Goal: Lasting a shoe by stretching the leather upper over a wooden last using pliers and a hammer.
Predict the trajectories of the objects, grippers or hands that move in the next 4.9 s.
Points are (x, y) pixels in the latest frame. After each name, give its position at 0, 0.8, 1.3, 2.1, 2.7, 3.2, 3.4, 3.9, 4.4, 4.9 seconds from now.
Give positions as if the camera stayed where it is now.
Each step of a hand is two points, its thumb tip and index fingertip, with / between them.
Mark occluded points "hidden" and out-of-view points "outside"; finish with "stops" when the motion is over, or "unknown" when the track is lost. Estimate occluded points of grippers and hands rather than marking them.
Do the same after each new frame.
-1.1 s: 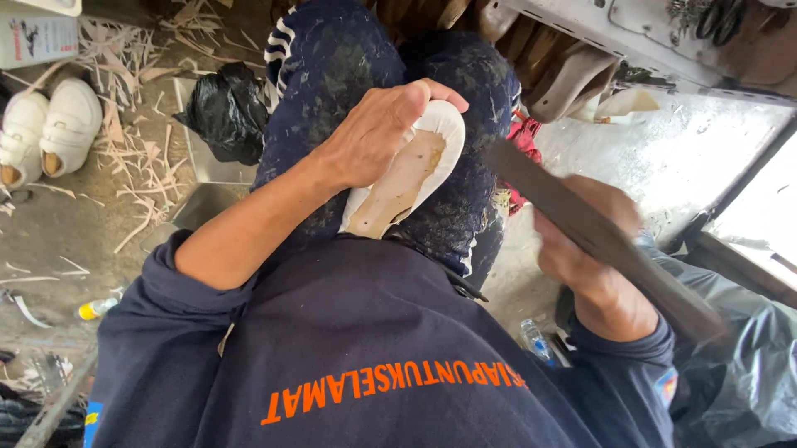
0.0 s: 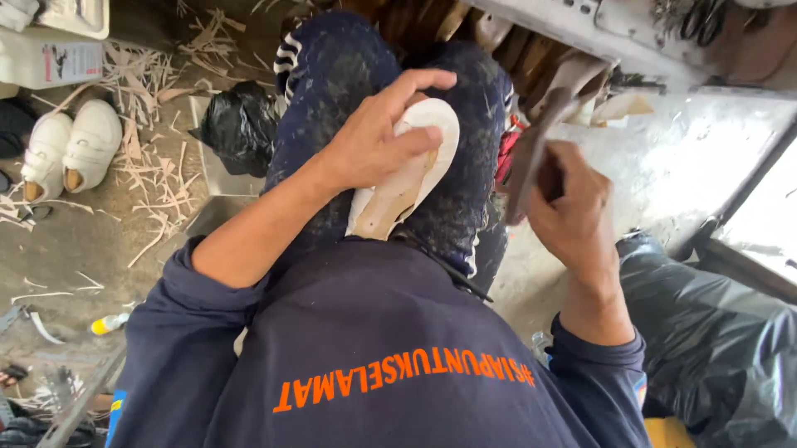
white shoe on a wooden last: (406, 172) (404, 173) (400, 178) (395, 246) (397, 233) (392, 234) (389, 233) (395, 228) (393, 223) (388, 228)
dark metal shoemaker's hammer: (538, 147) (524, 195) (511, 163) (547, 347) (494, 322) (500, 300) (500, 297) (556, 308) (491, 289) (477, 285)
left hand: (429, 126)/(451, 85) (436, 129)/(434, 62) (425, 147)/(427, 67) (423, 278)/(420, 220) (435, 271)/(443, 223) (429, 263)/(426, 198) (425, 261)/(420, 196) (421, 256)/(415, 191) (420, 252)/(415, 189) (419, 255)/(412, 184)
right hand: (511, 178)/(526, 161) (501, 179)/(507, 168) (484, 164)/(487, 161) (514, 340)/(522, 312) (478, 320)/(480, 305) (485, 301)/(483, 285) (484, 289)/(486, 274) (514, 292)/(524, 274) (476, 289)/(462, 262) (462, 285)/(461, 274)

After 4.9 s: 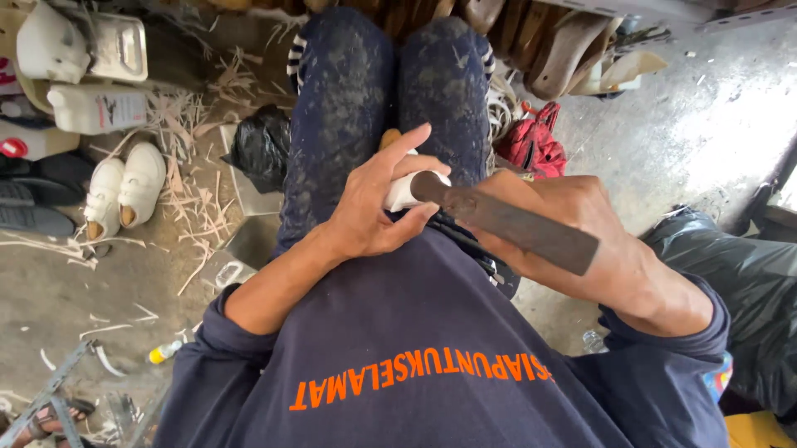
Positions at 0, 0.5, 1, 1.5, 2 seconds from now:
white shoe on a wooden last: (400, 178) (386, 174) (372, 169) (349, 176) (343, 171)
dark metal shoemaker's hammer: (492, 217) (514, 203) (494, 207) (462, 209) (443, 210)
left hand: (434, 204)/(418, 130) (408, 196)/(385, 121) (383, 192)/(353, 115) (331, 205)/(301, 112) (325, 209)/(304, 119)
right hand: (477, 220)/(474, 207) (480, 213)/(489, 200) (465, 213)/(474, 203) (439, 210)/(451, 212) (418, 218)/(414, 207)

